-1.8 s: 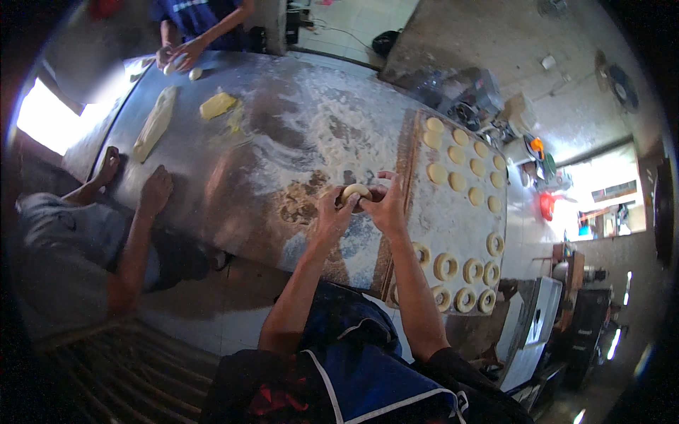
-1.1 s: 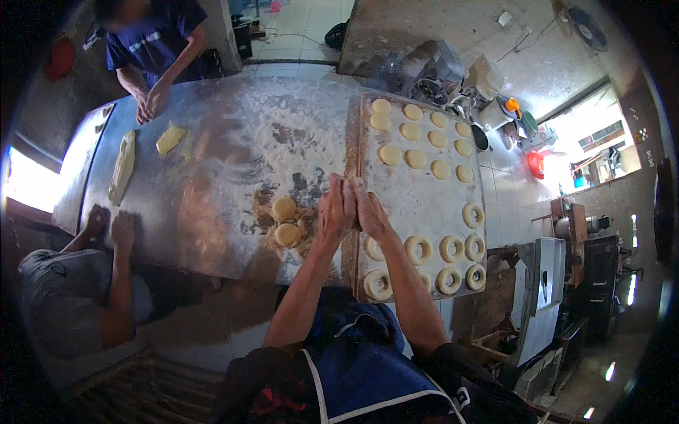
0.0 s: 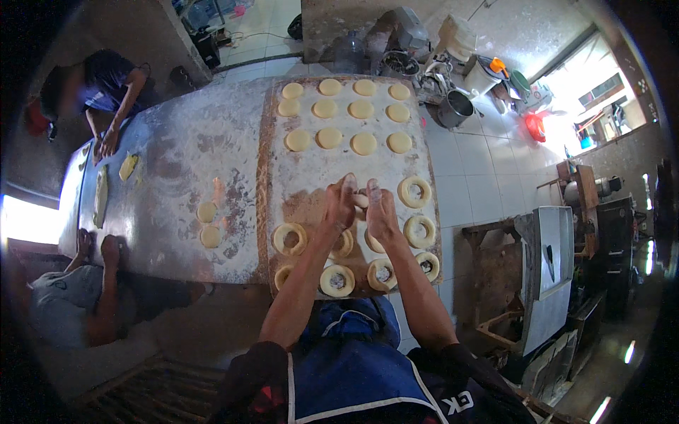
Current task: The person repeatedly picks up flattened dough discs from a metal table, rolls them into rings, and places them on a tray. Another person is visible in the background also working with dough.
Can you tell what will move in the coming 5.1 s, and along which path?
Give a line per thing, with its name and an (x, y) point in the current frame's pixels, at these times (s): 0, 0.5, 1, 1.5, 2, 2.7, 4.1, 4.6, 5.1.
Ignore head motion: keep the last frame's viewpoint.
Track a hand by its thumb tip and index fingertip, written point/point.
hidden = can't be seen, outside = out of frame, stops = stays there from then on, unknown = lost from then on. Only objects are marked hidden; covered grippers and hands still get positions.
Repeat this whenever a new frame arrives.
pale dough piece: (361, 199) (385, 186) (375, 189) stops
pale dough piece: (210, 236) (210, 236) (217, 237) (222, 229) (227, 238) (280, 219) (334, 208) (335, 190) (331, 191)
left hand: (350, 176)/(353, 186) (363, 157)/(358, 159) (221, 243)/(215, 232) (226, 234)/(229, 228) (234, 245)/(225, 221) (268, 194)/(269, 191) (321, 188)/(326, 198) (332, 187)/(325, 173) (208, 212)/(199, 200)
right hand: (367, 181)/(365, 206) (386, 193)/(408, 171) (265, 260)/(266, 237) (230, 236)/(231, 218) (238, 214)/(236, 213) (300, 186)/(291, 214) (342, 189)/(341, 212) (343, 226)/(351, 200) (291, 239)/(292, 223)

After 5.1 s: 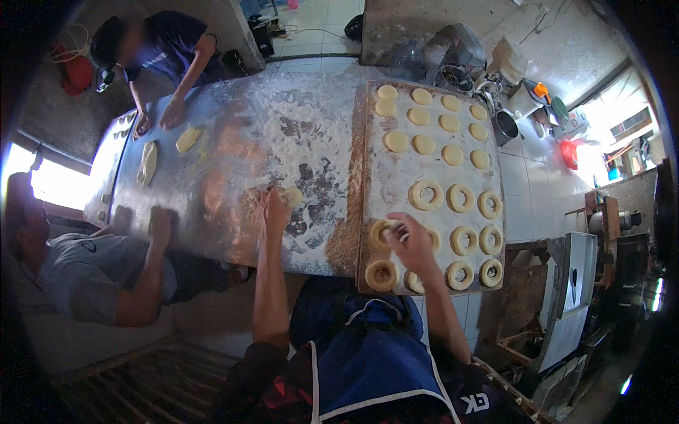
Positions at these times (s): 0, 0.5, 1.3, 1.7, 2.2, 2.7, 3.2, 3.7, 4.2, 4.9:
pale dough piece: (291, 196) (303, 212) (321, 212) (342, 200) (371, 200) (388, 190) stops
pale dough piece: (397, 141) (397, 141) (397, 141) (397, 141) (397, 141) (397, 141) (380, 142) (275, 201) stops
pale dough piece: (424, 144) (424, 144) (424, 144) (424, 144) (424, 144) (424, 144) (416, 146) (310, 201) (304, 199) (319, 203)
left hand: (285, 198)/(277, 184) (303, 216)/(304, 209) (312, 195)/(321, 205) (331, 186)/(336, 197) (351, 180)/(360, 190) (377, 180)/(375, 170) (392, 143)/(388, 139) (283, 205)/(269, 193) (304, 202)/(302, 194) (305, 190)/(310, 188)
right hand: (389, 234)/(390, 219) (308, 220)/(314, 198) (328, 199)/(327, 216) (338, 194)/(348, 210) (365, 196)/(368, 202) (421, 179)/(431, 164) (418, 150)/(425, 148) (315, 197)/(320, 188) (312, 202)/(319, 183) (330, 185)/(321, 202)

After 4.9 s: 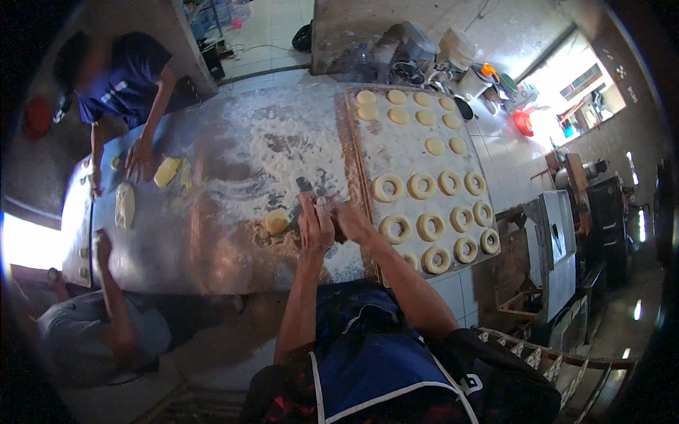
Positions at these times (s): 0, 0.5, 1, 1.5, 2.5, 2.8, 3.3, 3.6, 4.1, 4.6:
pale dough piece: (331, 212) (346, 202) (371, 186) (377, 146) (376, 153) stops
pale dough piece: (435, 146) (435, 146) (435, 146) (435, 146) (314, 182) (310, 190) (316, 207) (328, 199) (355, 185) (396, 167)
left hand: (313, 202)/(316, 200) (326, 190)/(335, 196) (355, 172)/(358, 178) (353, 139)/(347, 147) (282, 232)/(278, 227) (301, 206)/(295, 201) (310, 212)/(303, 196) (313, 194)/(310, 188) (323, 173)/(340, 178) (372, 155)/(376, 157)
right hand: (339, 192)/(329, 212) (350, 189)/(358, 205) (371, 179)/(377, 190) (387, 148)/(389, 146) (318, 181)/(322, 172) (319, 190)/(322, 178) (319, 201)/(314, 191) (342, 173)/(328, 189) (356, 176)/(360, 194) (402, 154)/(398, 178)

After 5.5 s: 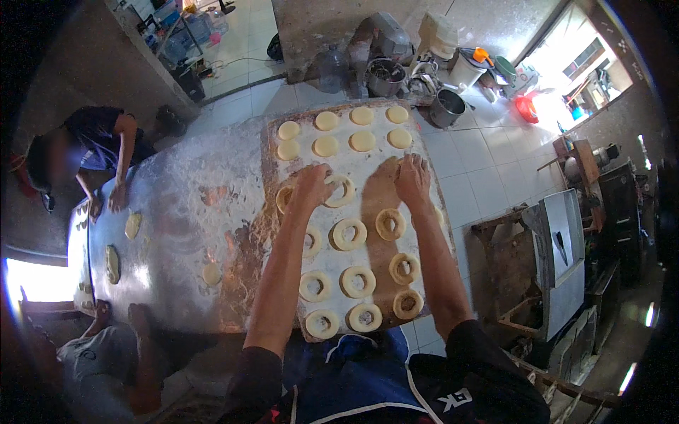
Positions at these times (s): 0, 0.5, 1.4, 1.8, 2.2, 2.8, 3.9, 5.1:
pale dough piece: (212, 273) (212, 273) (212, 273) (212, 273) (212, 273) (212, 273) (208, 276) (225, 284)
pale dough piece: (401, 170) (320, 204) (213, 265) (220, 258) (254, 242) (318, 213) (376, 182) (376, 182)
left hand: (332, 180)/(326, 175) (225, 254)/(223, 250) (216, 260)/(214, 247) (211, 255)/(211, 250) (240, 226)/(253, 235) (295, 193)/(313, 198) (227, 270)/(218, 265) (226, 284)/(218, 270)
right hand: (395, 175)/(402, 159) (323, 207)/(326, 191) (225, 266)/(224, 243) (237, 234)/(232, 239) (254, 223)/(261, 237) (325, 196)/(330, 217) (374, 210)/(374, 191) (230, 261)/(233, 261)

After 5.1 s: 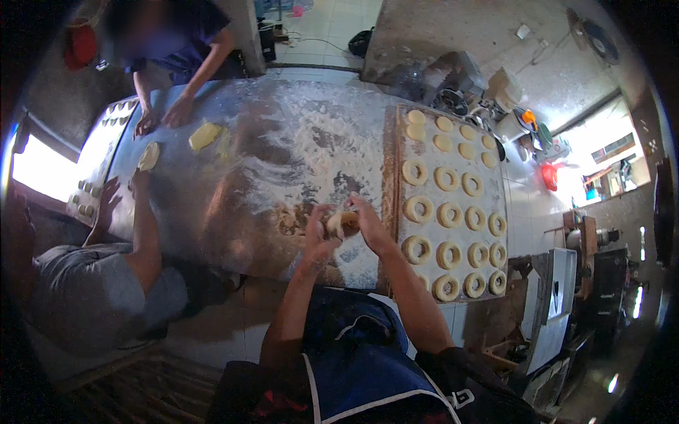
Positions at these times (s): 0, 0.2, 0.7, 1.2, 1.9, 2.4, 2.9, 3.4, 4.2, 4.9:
pale dough piece: (342, 223) (361, 216) (413, 203) (471, 199) (498, 191) stops
pale dough piece: (467, 151) (467, 151) (467, 151) (467, 151) (467, 151) (465, 148) (423, 175) (315, 233) stops
pale dough piece: (488, 159) (488, 159) (488, 159) (488, 159) (488, 159) (487, 160) (466, 176) (359, 224) (363, 232) (433, 208)
left hand: (339, 224)/(332, 208) (344, 202)/(345, 201) (388, 182)/(403, 191) (456, 182)/(457, 195) (488, 173)/(481, 173) (468, 154)/(463, 147) (422, 177)/(416, 168) (345, 233)/(338, 223) (347, 223)/(350, 214) (414, 182)/(420, 194)
right hand: (351, 202)/(345, 206) (380, 194)/(360, 207) (418, 195)/(407, 205) (480, 187)/(469, 209) (497, 196)/(501, 195) (482, 163)/(485, 157) (457, 183)/(459, 175) (366, 226)/(371, 217) (385, 211)/(369, 226) (440, 188)/(431, 204)

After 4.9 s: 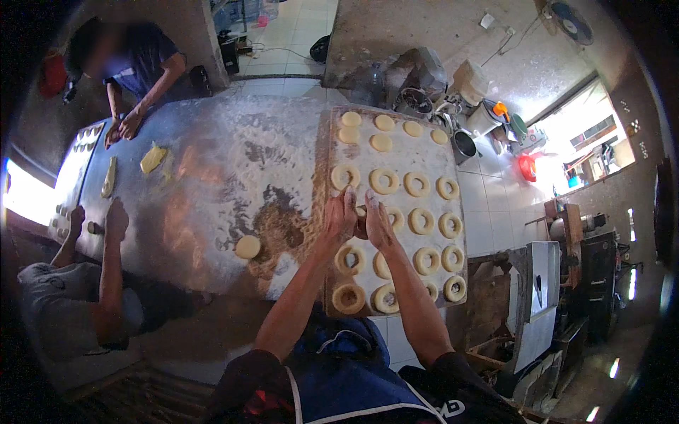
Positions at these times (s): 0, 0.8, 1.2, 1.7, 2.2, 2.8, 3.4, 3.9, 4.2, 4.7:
pale dough piece: (359, 215) (447, 167) (439, 162) stops
pale dough piece: (349, 135) (349, 135) (349, 135) (335, 140) (277, 206) (255, 218) stops
pale dough piece: (381, 142) (381, 142) (381, 142) (378, 143) (307, 167) (277, 197) (273, 203) (310, 195) (348, 195) (395, 174)
left hand: (341, 188)/(351, 201) (435, 143)/(433, 157) (432, 150)/(424, 145) (340, 139)/(332, 131) (285, 209)/(270, 198) (277, 200)/(276, 192) (268, 212)/(266, 193) (287, 184)/(302, 190) (326, 174)/(339, 181) (375, 156)/(380, 168)
right hand: (368, 192)/(363, 210) (447, 161)/(443, 170) (445, 168)/(451, 165) (380, 147)/(383, 141) (313, 169)/(314, 158) (286, 201)/(297, 183) (299, 174)/(288, 185) (328, 173)/(320, 184) (355, 172)/(351, 199) (406, 157)/(403, 184)

